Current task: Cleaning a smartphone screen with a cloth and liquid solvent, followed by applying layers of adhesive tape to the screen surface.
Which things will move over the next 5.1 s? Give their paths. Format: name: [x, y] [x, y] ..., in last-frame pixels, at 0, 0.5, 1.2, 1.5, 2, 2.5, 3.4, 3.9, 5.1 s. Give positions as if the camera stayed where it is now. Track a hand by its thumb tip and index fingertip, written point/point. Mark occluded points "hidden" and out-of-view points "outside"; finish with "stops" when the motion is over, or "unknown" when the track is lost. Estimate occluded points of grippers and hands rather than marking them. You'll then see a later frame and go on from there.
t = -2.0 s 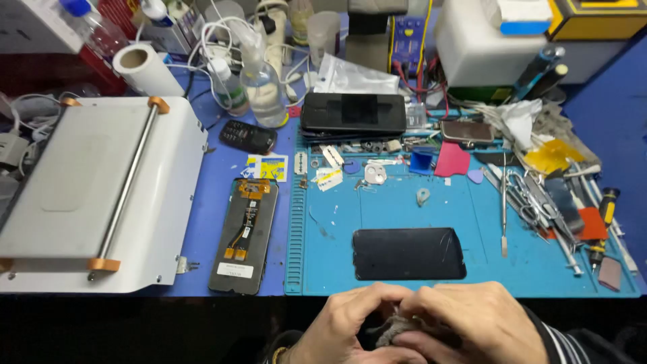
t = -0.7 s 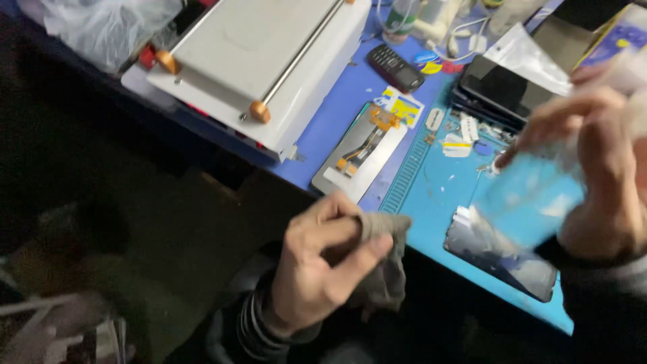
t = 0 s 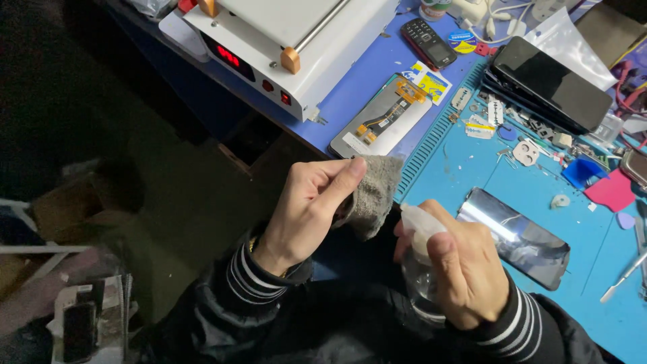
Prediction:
small grey cleaning cloth: [372, 192] [373, 197] [402, 211] [445, 219] [587, 288] [566, 329] [599, 305] [563, 278] [571, 278]
clear spray bottle: [425, 268] [527, 181] outside outside outside outside hidden hidden hidden
left hand: [361, 163]/[375, 190] [384, 191]/[385, 187] [399, 207]/[402, 203] [446, 223]/[447, 216] [589, 289]/[590, 282] [557, 302]/[541, 296] [518, 261]/[534, 216] [507, 282]/[518, 220] [507, 282]/[515, 221]
right hand: [442, 227]/[406, 251] [565, 120]/[525, 110] outside [562, 90]/[599, 19] [565, 296]/[562, 285] [586, 332]/[589, 327] [599, 309]/[596, 279] [577, 304]/[550, 264] [587, 309]/[558, 265]

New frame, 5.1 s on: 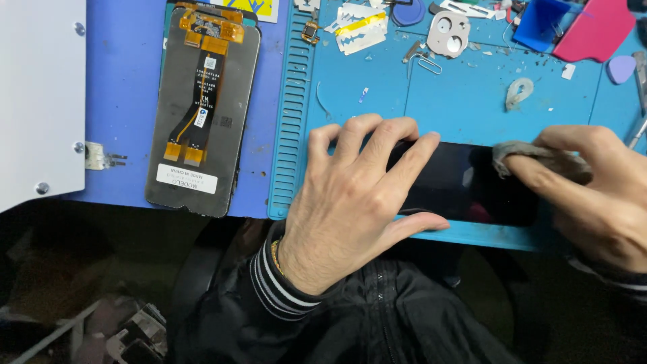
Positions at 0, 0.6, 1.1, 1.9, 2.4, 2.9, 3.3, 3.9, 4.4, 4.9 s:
small grey cleaning cloth: [531, 160] [510, 157] [539, 163] [549, 165] [517, 159] [515, 162] [517, 162] [548, 170] [517, 163] [508, 152]
left hand: [438, 232]/[427, 139] [440, 232]/[426, 139] [442, 230]/[430, 139] [445, 230]/[434, 137] [448, 231]/[436, 139] [447, 232]/[434, 141] [447, 232]/[435, 141] [451, 230]/[440, 140] [449, 230]/[439, 115] [437, 232]/[398, 88]
right hand: [558, 190]/[510, 154] [538, 193]/[491, 155] [564, 191]/[519, 158] [579, 194]/[536, 157] [539, 183]/[503, 149] [535, 195]/[500, 156] [534, 194]/[504, 159] [578, 213]/[544, 171] [536, 200]/[508, 163] [527, 192]/[497, 149]

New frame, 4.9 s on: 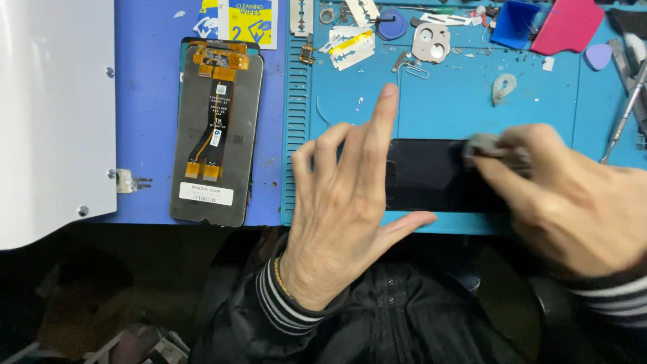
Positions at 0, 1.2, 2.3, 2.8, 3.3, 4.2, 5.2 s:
small grey cleaning cloth: [493, 152] [434, 156] [417, 166] [410, 204] [412, 207] [521, 216] [527, 213]
left hand: [432, 230]/[379, 99] [418, 255]/[383, 117] [413, 253]/[374, 119] [410, 249]/[376, 117] [413, 246]/[378, 118] [419, 251]/[394, 122] [433, 249]/[394, 115]
right hand: [515, 188]/[483, 149] [458, 186]/[430, 163] [446, 199]/[404, 171] [430, 231]/[407, 208] [435, 238]/[408, 217] [536, 246]/[510, 225] [560, 256]/[527, 217]

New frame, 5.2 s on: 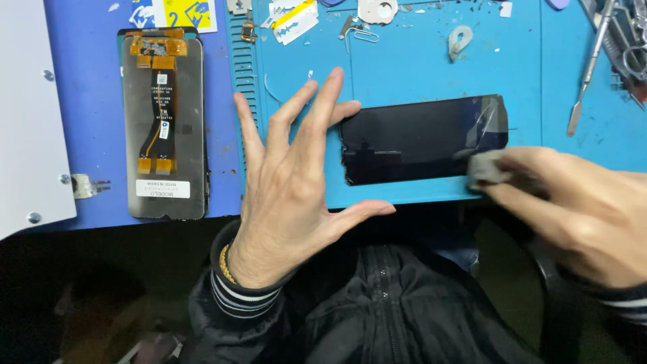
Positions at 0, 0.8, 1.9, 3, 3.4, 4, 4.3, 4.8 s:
small grey cleaning cloth: [495, 171] [498, 162] [470, 149] [367, 144] [398, 134] [362, 130] [505, 122] [523, 135]
left hand: [397, 216]/[332, 79] [393, 212]/[331, 79] [386, 198]/[330, 81] [383, 201]/[332, 83] [386, 203]/[332, 81] [383, 202]/[331, 86] [393, 202]/[336, 86] [398, 198]/[356, 82]
right hand: [531, 211]/[495, 176] [532, 205]/[491, 169] [503, 198]/[469, 160] [411, 172]/[382, 146] [429, 169]/[394, 140] [386, 163]/[362, 136] [533, 171]/[494, 124] [563, 170]/[526, 132]

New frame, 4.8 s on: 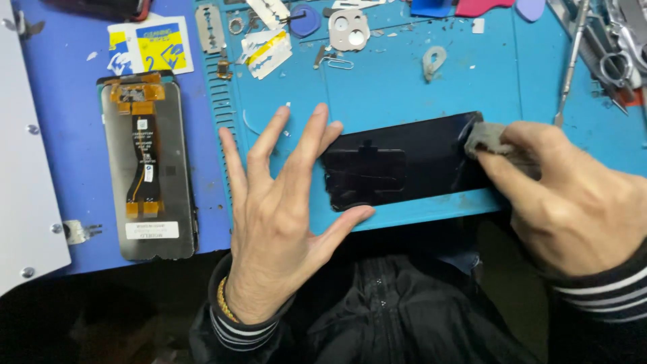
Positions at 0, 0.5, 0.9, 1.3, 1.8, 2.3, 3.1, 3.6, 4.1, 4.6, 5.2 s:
small grey cleaning cloth: [493, 144] [507, 176] [505, 157] [494, 124] [508, 191] [499, 151] [485, 144] [391, 145] [469, 131] [464, 140] [361, 175]
left hand: [373, 215]/[316, 111] [376, 208]/[323, 105] [376, 208]/[320, 107] [374, 212]/[317, 111] [376, 215]/[319, 115] [375, 212]/[319, 113] [375, 216]/[318, 116] [370, 220]/[308, 116] [367, 224]/[296, 120] [374, 240]/[292, 122] [368, 238]/[302, 120]
right hand: [535, 175]/[494, 141] [534, 201]/[498, 162] [526, 204]/[493, 160] [520, 162]/[489, 134] [536, 218]/[497, 181] [522, 183]/[486, 147] [513, 189]/[475, 157] [409, 172]/[384, 145] [495, 165]/[466, 138] [484, 171]/[459, 150] [387, 213]/[357, 183]

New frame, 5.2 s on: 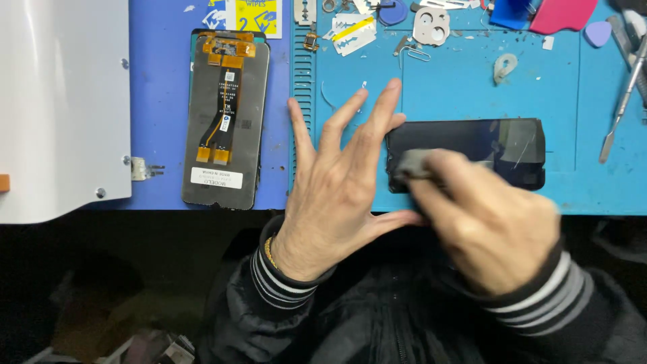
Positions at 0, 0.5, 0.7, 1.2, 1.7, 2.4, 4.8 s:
small grey cleaning cloth: [414, 166] [445, 179] [428, 183] outside outside outside outside
left hand: [418, 223]/[389, 95] [423, 225]/[391, 88] [428, 220]/[394, 86] [457, 217]/[425, 75] [450, 195]/[423, 93] [456, 164]/[421, 102] [399, 153]/[399, 119]
right hand: [438, 202]/[414, 170] [466, 220]/[448, 184] [467, 226]/[450, 192] outside outside outside outside

